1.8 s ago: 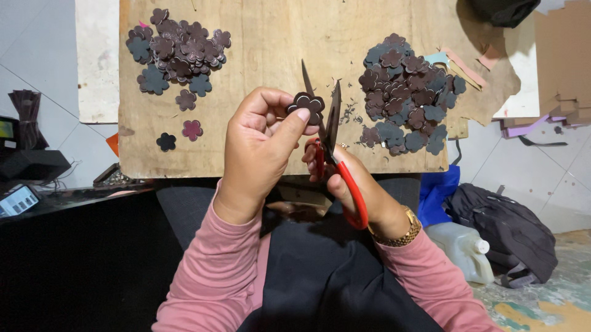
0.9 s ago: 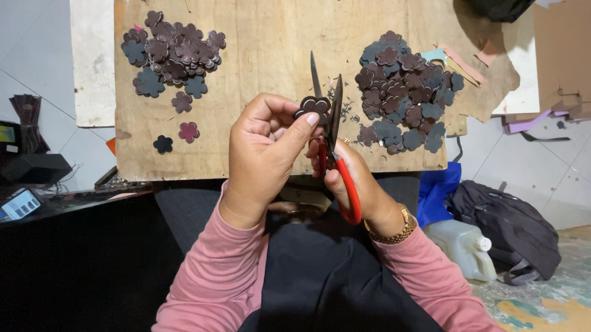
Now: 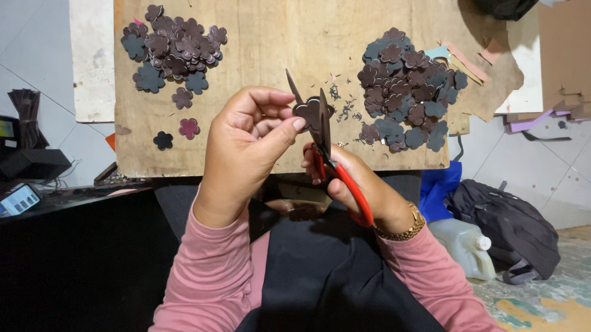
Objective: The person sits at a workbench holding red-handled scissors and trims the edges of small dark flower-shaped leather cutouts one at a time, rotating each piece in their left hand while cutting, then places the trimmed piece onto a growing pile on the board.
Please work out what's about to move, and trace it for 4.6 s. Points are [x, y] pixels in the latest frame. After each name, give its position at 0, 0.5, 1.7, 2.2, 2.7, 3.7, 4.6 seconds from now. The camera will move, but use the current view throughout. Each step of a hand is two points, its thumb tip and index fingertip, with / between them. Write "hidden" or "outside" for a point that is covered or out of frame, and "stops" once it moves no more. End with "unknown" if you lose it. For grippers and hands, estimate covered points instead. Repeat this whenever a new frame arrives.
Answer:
dark brown leather flower cutout: [313, 113] [321, 114] [323, 110] [324, 109] [311, 101] [326, 104] [321, 111]
left hand: [298, 122]/[291, 99] [305, 123]/[285, 102] [305, 120]/[283, 100] [311, 125]/[289, 103] [303, 119]/[286, 92] [318, 120]/[297, 103] [315, 121]/[310, 113]
right hand: [333, 187]/[305, 153] [336, 186]/[306, 153] [339, 180]/[309, 166] [340, 178]/[304, 155] [335, 183]/[302, 155] [336, 175]/[316, 163] [333, 177]/[313, 159]

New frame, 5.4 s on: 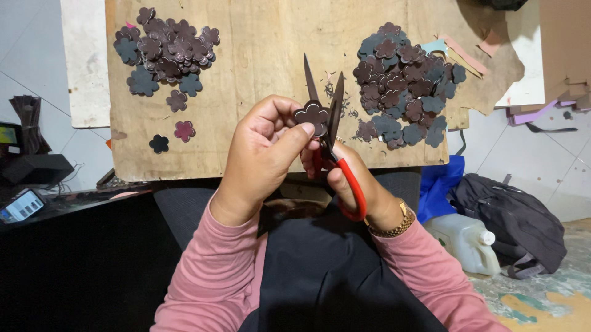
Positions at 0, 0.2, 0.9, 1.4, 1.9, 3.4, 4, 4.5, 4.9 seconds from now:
red-handled scissors: [327, 146] [330, 142] [340, 153] [362, 150] [400, 115] [369, 82] [383, 88] [318, 152] [316, 158]
dark brown leather flower cutout: [312, 117] [313, 115] [325, 120] [350, 117] [348, 124] [296, 120] [286, 106] [289, 111] [297, 119]
left hand: [307, 125]/[305, 117] [307, 125]/[305, 117] [322, 129]/[318, 125] [345, 124]/[343, 119] [342, 129]/[340, 121] [288, 122]/[300, 122] [281, 114]/[287, 102] [277, 122]/[278, 101] [283, 128]/[265, 98]
right hand: [336, 177]/[305, 151] [343, 173]/[305, 154] [351, 183]/[316, 151] [376, 179]/[335, 151] [359, 138]/[349, 132] [320, 126]/[328, 106] [331, 117]/[340, 108] [301, 181]/[296, 137] [300, 189]/[295, 154]

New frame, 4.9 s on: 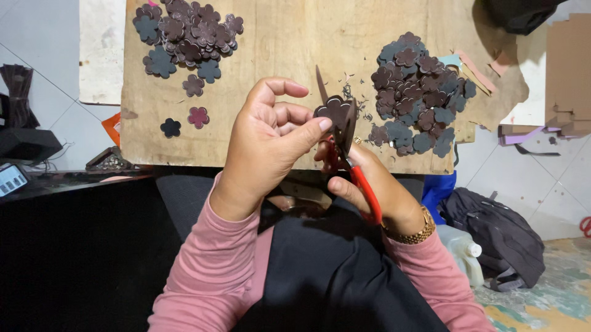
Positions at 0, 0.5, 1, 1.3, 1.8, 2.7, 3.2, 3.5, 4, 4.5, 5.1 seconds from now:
red-handled scissors: [343, 155] [342, 155] [342, 153] [342, 148] [345, 143] [343, 146] [342, 150] [341, 151] [341, 151] [344, 149] [341, 154]
dark brown leather flower cutout: [334, 113] [335, 116] [337, 114] [331, 103] [318, 102] [334, 107] [328, 106] [328, 106] [328, 105] [333, 101] [327, 110]
left hand: [320, 121]/[303, 90] [321, 123]/[299, 98] [321, 122]/[297, 103] [320, 115]/[305, 94] [309, 107]/[308, 96] [331, 115]/[319, 106] [325, 115]/[315, 103] [324, 115]/[314, 102] [321, 114]/[311, 99] [326, 115]/[318, 104] [318, 115]/[317, 115]
right hand: [327, 184]/[320, 149] [343, 183]/[324, 162] [348, 178]/[332, 170] [355, 178]/[322, 162] [345, 172]/[322, 154] [344, 171]/[326, 158] [346, 176]/[329, 165] [346, 174]/[331, 169] [344, 172]/[324, 163] [345, 170]/[330, 167] [353, 181]/[321, 165]

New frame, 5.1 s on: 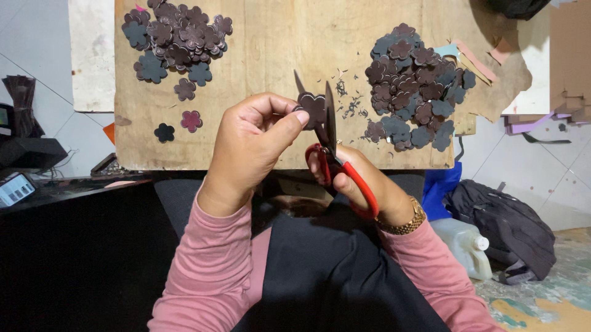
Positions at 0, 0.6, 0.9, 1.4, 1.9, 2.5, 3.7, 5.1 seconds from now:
dark brown leather flower cutout: [312, 110] [313, 114] [316, 114] [317, 108] [321, 115] [322, 114] stops
right hand: [341, 183]/[312, 166] [336, 182]/[316, 169] [334, 183]/[317, 171] [337, 183]/[306, 163] [336, 183]/[303, 155] [336, 184]/[308, 161] [313, 184]/[312, 166] [308, 182]/[312, 165]

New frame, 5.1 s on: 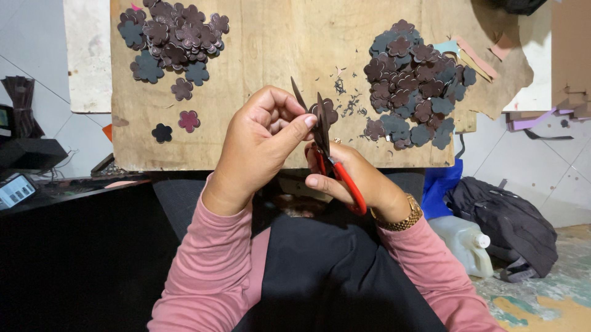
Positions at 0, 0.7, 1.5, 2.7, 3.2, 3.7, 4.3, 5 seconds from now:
right hand: [306, 183]/[310, 165] [304, 182]/[310, 167] [303, 180]/[312, 167] [304, 180]/[310, 166] [304, 179]/[309, 163] [305, 179]/[307, 160] [302, 180]/[310, 163] [329, 179]/[309, 145]

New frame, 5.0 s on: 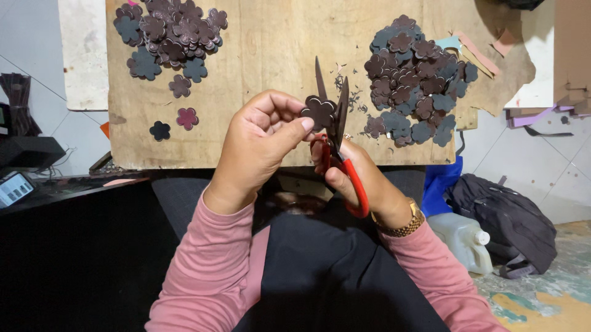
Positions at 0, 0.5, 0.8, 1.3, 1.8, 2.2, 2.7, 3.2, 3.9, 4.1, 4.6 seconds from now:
red-handled scissors: [334, 149] [342, 159] [352, 157] [369, 158] [357, 168] [339, 171] [334, 170] [335, 167] [336, 161] [336, 160] [338, 157]
dark brown leather flower cutout: [318, 113] [329, 110] [344, 113] [355, 110] [356, 128] [336, 130] [319, 124] [329, 126] [330, 119] stops
left hand: [306, 120]/[304, 105] [317, 121]/[311, 116] [337, 126]/[326, 113] [347, 120]/[342, 107] [340, 138]/[321, 114] [321, 141]/[298, 123] [307, 136]/[287, 117] [315, 137]/[293, 121] [318, 131]/[297, 116] [318, 130]/[297, 115] [319, 129]/[305, 102]
right hand: [330, 178]/[310, 142] [341, 193]/[316, 143] [351, 188]/[328, 151] [372, 191]/[337, 137] [361, 201]/[326, 156] [344, 205]/[317, 171] [344, 203]/[303, 158] [344, 196]/[312, 164] [347, 190]/[318, 169] [346, 187]/[321, 172] [345, 183]/[319, 167]

